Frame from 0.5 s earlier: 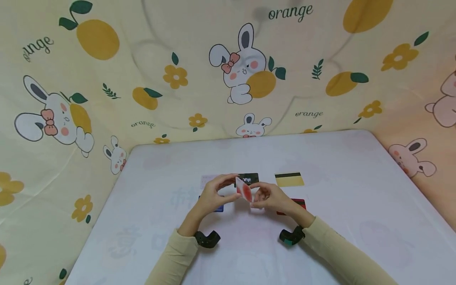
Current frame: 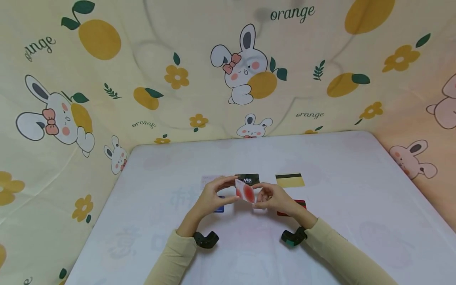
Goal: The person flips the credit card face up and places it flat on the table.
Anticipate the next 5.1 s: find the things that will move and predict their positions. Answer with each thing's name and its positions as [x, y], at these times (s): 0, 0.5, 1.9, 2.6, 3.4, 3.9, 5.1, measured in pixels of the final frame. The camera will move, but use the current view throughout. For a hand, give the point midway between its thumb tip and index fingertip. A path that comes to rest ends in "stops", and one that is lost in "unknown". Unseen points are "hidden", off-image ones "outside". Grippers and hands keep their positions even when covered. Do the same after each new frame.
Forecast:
white card with red circles: [245, 191] [246, 191] [246, 194] [248, 195] [249, 199] stops
left hand: [242, 187] [241, 189] [238, 194] [240, 196] [242, 202] stops
right hand: [257, 197] [259, 196] [263, 195] [265, 197] [265, 201] stops

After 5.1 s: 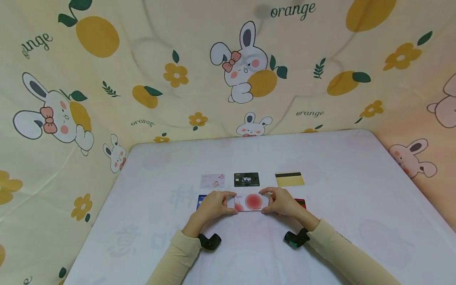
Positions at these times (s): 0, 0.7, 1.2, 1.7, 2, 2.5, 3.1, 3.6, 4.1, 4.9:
left hand: [242, 204] [242, 204] [241, 203] [247, 201] [253, 198] [267, 194] [275, 191] [278, 184] [282, 180] [282, 181]
right hand: [264, 202] [264, 203] [264, 202] [271, 196] [276, 192] [289, 184] [299, 180] stops

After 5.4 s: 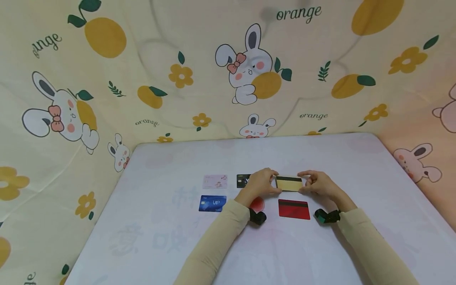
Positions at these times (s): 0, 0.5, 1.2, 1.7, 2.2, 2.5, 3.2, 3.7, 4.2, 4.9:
left hand: [284, 183] [284, 182] [283, 183] [284, 184] [284, 185] [284, 186] [288, 180] [292, 180] stops
right hand: [302, 182] [302, 183] [304, 182] [305, 179] [303, 177] [301, 175] [298, 178] [296, 178] stops

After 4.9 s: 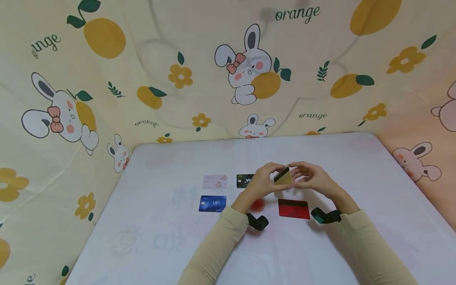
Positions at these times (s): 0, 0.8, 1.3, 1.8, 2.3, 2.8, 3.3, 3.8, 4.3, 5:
left hand: [292, 178] [291, 172] [291, 170] [290, 171] [290, 169] [290, 169] [288, 168] [284, 170] [282, 174] [279, 178]

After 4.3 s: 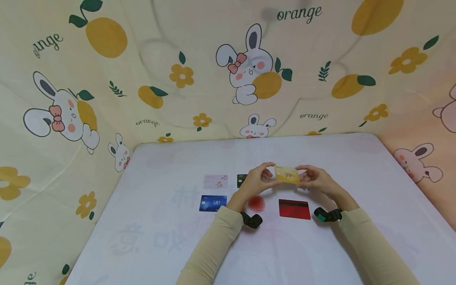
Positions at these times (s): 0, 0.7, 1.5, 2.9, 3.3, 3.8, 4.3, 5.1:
left hand: [283, 174] [280, 178] [278, 181] [285, 190] [289, 201] [288, 209] stops
right hand: [301, 177] [301, 179] [300, 181] [305, 187] [309, 198] [308, 208] stops

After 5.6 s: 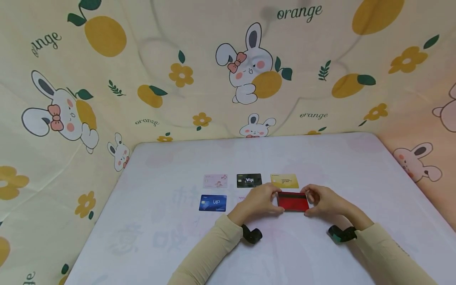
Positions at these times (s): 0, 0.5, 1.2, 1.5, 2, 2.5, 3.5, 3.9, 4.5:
red card with black stripe: [293, 201] [293, 200] [295, 195] [295, 194] [294, 193] [293, 192] [290, 190] [287, 190] [286, 188]
left hand: [286, 202] [286, 201] [287, 200] [288, 200] [288, 200] [288, 201] [292, 193] [296, 190] [295, 188]
right hand: [307, 204] [308, 202] [309, 195] [309, 193] [307, 190] [304, 188] [300, 188] [298, 189] [297, 188]

